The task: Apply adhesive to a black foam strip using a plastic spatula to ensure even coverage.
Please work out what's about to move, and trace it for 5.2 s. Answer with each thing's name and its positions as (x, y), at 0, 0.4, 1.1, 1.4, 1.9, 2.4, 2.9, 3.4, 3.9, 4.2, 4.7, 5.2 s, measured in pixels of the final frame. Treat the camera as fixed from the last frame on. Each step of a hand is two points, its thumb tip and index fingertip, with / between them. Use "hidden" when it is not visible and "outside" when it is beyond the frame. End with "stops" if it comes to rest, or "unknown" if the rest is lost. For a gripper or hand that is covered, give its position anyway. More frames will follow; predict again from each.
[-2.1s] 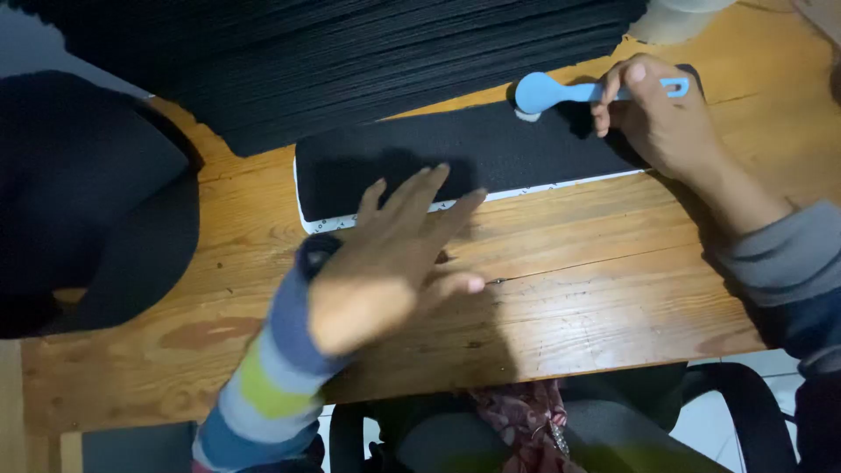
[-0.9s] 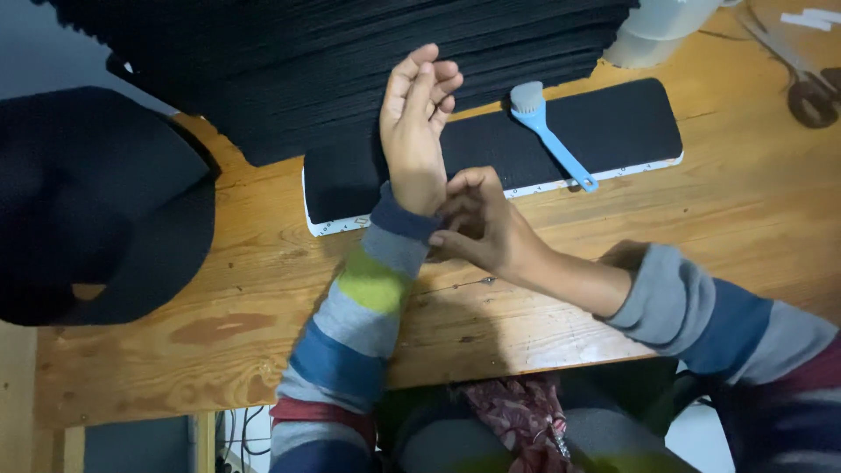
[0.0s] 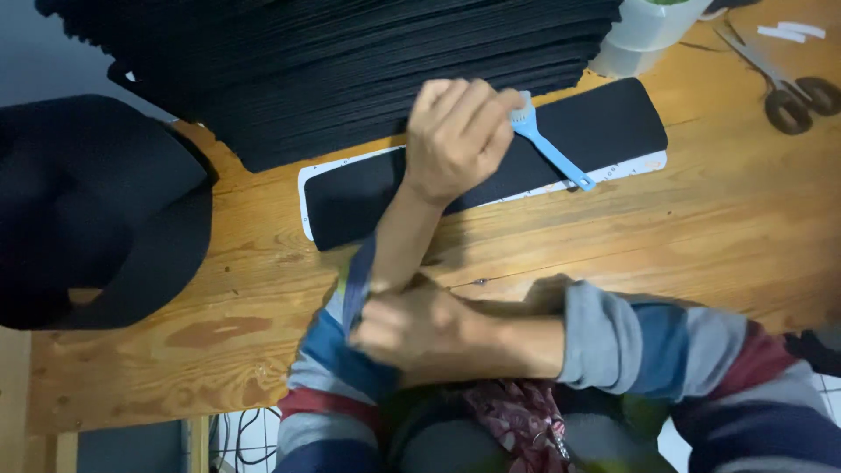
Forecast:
light blue plastic brush: (548, 148) (548, 148) (548, 148) (548, 148) (548, 151) (558, 132) (560, 127) (503, 208) (505, 197) (521, 177) (575, 127) (602, 113)
black foam strip: (493, 171) (493, 171) (493, 171) (493, 171) (489, 176) (464, 175) (462, 178) (462, 181) (455, 187) (454, 195) (438, 190) (424, 193)
white printed backing card: (526, 194) (526, 194) (526, 194) (526, 194) (526, 194) (480, 191) (492, 194) (465, 220) (469, 231) (469, 231) (468, 228) (464, 226)
right hand: (369, 345)/(377, 344) (405, 355)/(390, 352) outside/(734, 15) outside (544, 180)/(554, 123) (574, 149)/(572, 122) (560, 140)/(552, 117) (509, 220)/(496, 212) (525, 203)/(512, 206) (522, 187)/(509, 164) (582, 133)/(579, 116) (645, 106)/(643, 126)

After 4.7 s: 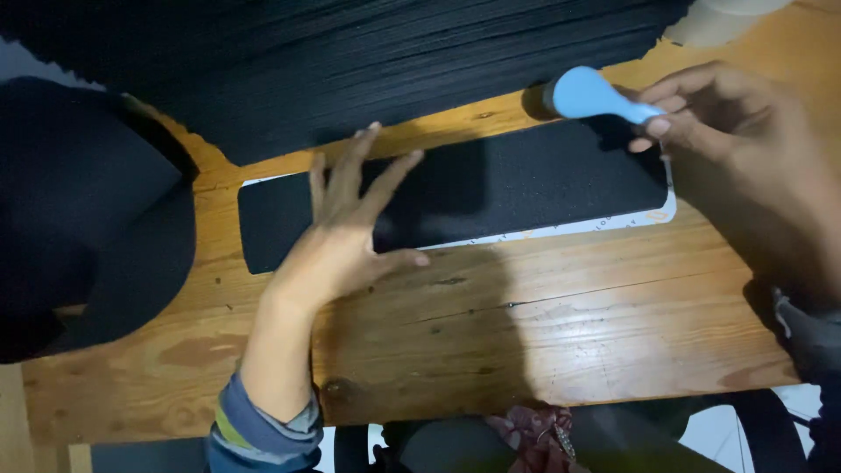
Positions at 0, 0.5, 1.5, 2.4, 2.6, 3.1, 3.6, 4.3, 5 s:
light blue plastic brush: (637, 114) (680, 98) (615, 137) (672, 137) (688, 128) (695, 91) (714, 75) (660, 166) (752, 65)
black foam strip: (457, 192) (439, 191) stops
left hand: (426, 263)/(417, 156) (434, 246)/(420, 172) (438, 238)/(445, 178) (435, 235)/(443, 177) (435, 236)/(442, 179) (433, 239)/(442, 179) stops
right hand: (649, 125)/(645, 101) (752, 98)/(736, 121) (636, 141)/(630, 147) (704, 110)/(684, 139) (722, 85)/(700, 129) (740, 53)/(711, 92) (758, 27)/(714, 88) (672, 127)/(663, 171) (703, 81)/(744, 86)

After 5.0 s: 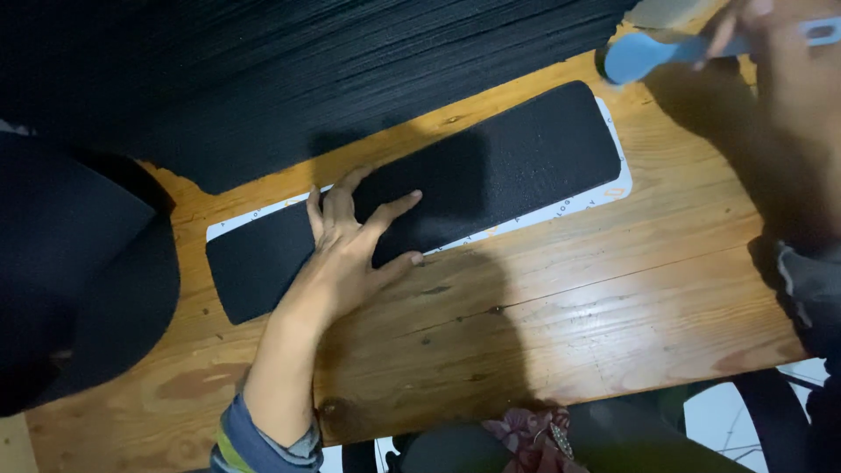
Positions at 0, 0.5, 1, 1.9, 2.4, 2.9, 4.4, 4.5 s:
light blue plastic brush: (710, 49) (684, 109) (684, 92) (663, 83) (650, 87) (650, 87) hidden (641, 81)
black foam strip: (415, 205) (415, 208) (410, 204) (414, 211) (416, 213) (421, 215) (460, 191) (464, 190)
white printed backing card: (467, 239) (467, 239) (480, 231) (480, 253) (477, 254) (455, 263) (463, 243) hidden
right hand: (665, 67)/(707, 70) (714, 55)/(692, 119) (722, 74)/(680, 97) (701, 109)/(661, 89) (585, 246)/(537, 146) (576, 265)/(536, 163) unknown

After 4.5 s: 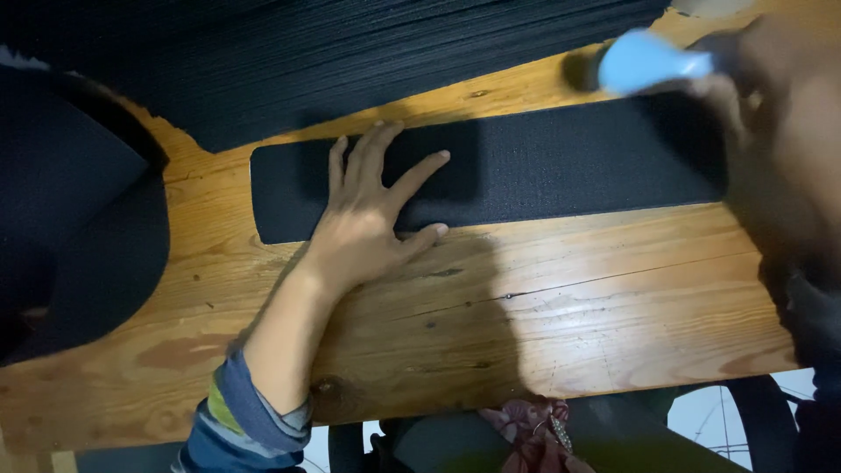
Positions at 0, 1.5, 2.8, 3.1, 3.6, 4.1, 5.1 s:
light blue plastic brush: (696, 63) (554, 182) (585, 146) (574, 159) (589, 115) (606, 107) (468, 179)
black foam strip: (486, 169) (505, 167) (513, 162) (532, 160) (552, 153) (576, 135) (581, 121)
white printed backing card: hidden hidden (282, 219) (297, 208) (559, 207) (566, 193) hidden
left hand: (442, 228)/(443, 156) (469, 231)/(464, 158) (480, 234)/(469, 156) (483, 234)/(471, 149) (499, 228)/(483, 124) (433, 236)/(409, 143) (433, 228)/(407, 129)
right hand: (674, 102)/(661, 69) (559, 183)/(573, 164) (595, 155)/(604, 142) (582, 162)/(594, 147) (594, 127)/(608, 112) (608, 125)/(611, 120) (470, 187)/(470, 163)

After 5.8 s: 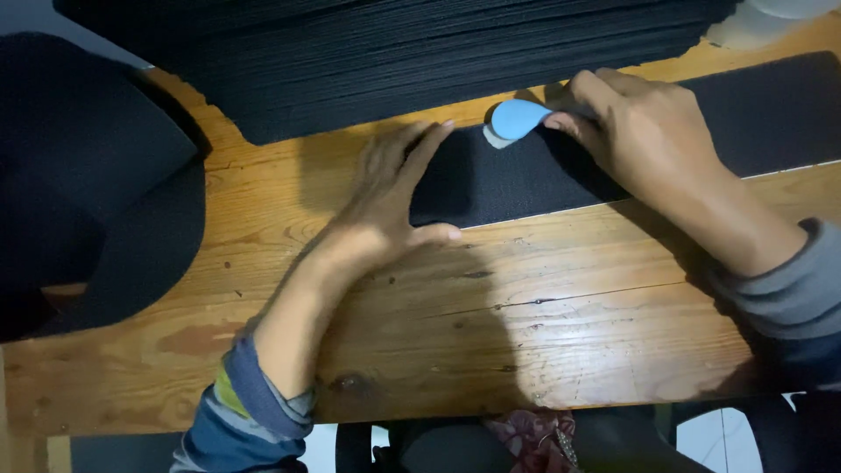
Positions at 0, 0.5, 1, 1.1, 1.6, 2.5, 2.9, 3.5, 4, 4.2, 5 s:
light blue plastic brush: (555, 116) (559, 112) (558, 111) (557, 110) (489, 141) (455, 166) (453, 185) (545, 165) (742, 69) (752, 84) (787, 56)
black foam strip: (618, 145) (605, 141) (606, 147) (605, 147) (611, 151) (616, 145) (616, 145) (582, 161) (566, 156) (560, 168) (557, 182)
white printed backing card: (578, 209) (561, 209) (478, 229) (478, 229) (478, 229) (605, 95) (604, 94) (581, 108) (568, 100) (559, 113) (564, 123)
left hand: (456, 234)/(443, 128) (419, 193)/(389, 145) (399, 176)/(382, 130) (399, 175)/(386, 132) (402, 185)/(393, 140) (395, 175)/(395, 150) (392, 172)/(394, 149) (352, 172)/(357, 150) (336, 173)/(346, 148) stops
right hand: (550, 120)/(593, 111) (561, 118)/(596, 108) (558, 118)/(596, 107) (559, 117)/(592, 104) (482, 150)/(505, 137) (449, 177)/(460, 175) (448, 193)/(457, 188) (535, 184)/(552, 173) (736, 75)/(756, 56) (729, 91)/(746, 81) (787, 75)/(768, 59)

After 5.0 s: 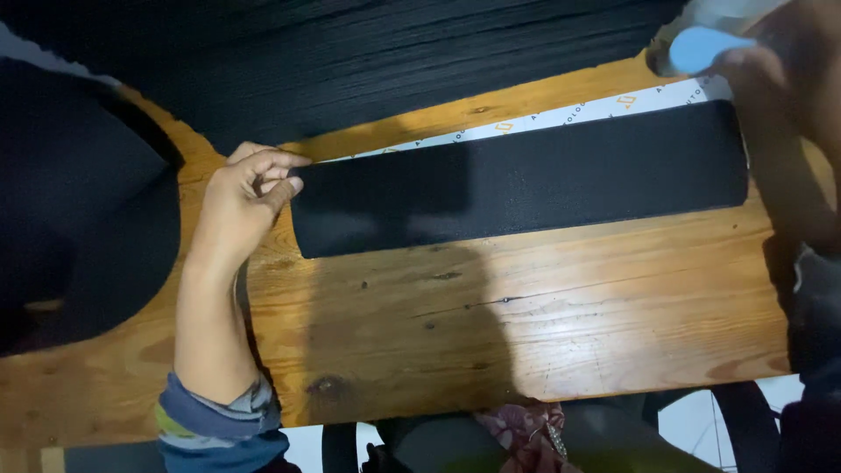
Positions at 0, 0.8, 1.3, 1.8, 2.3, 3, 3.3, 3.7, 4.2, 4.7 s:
black foam strip: (520, 183) (514, 196) (511, 180) (515, 175) (531, 172) (500, 154) (466, 161) (394, 197) (401, 199) (400, 205)
white printed backing card: (526, 124) (527, 137) (527, 137) (527, 137) (527, 137) (493, 101) (424, 117) (355, 150) (361, 155) (357, 158)
left hand: (298, 176)/(307, 158) (296, 176)/(307, 154) (288, 172)/(294, 153) (272, 180)/(266, 186) (271, 201)/(274, 213) (399, 215)/(380, 148) (359, 221)/(343, 168) (483, 243)/(486, 159) (499, 235)/(503, 158) (513, 242)/(507, 164)
right hand: (752, 67)/(734, 51) (654, 193)/(644, 110) (648, 165)/(658, 106) (752, 140)/(754, 153) (764, 199)/(736, 199) (629, 186)/(624, 170) (616, 202)/(611, 153) (567, 213)/(550, 178) (643, 146)/(632, 105) (614, 158)/(606, 111)

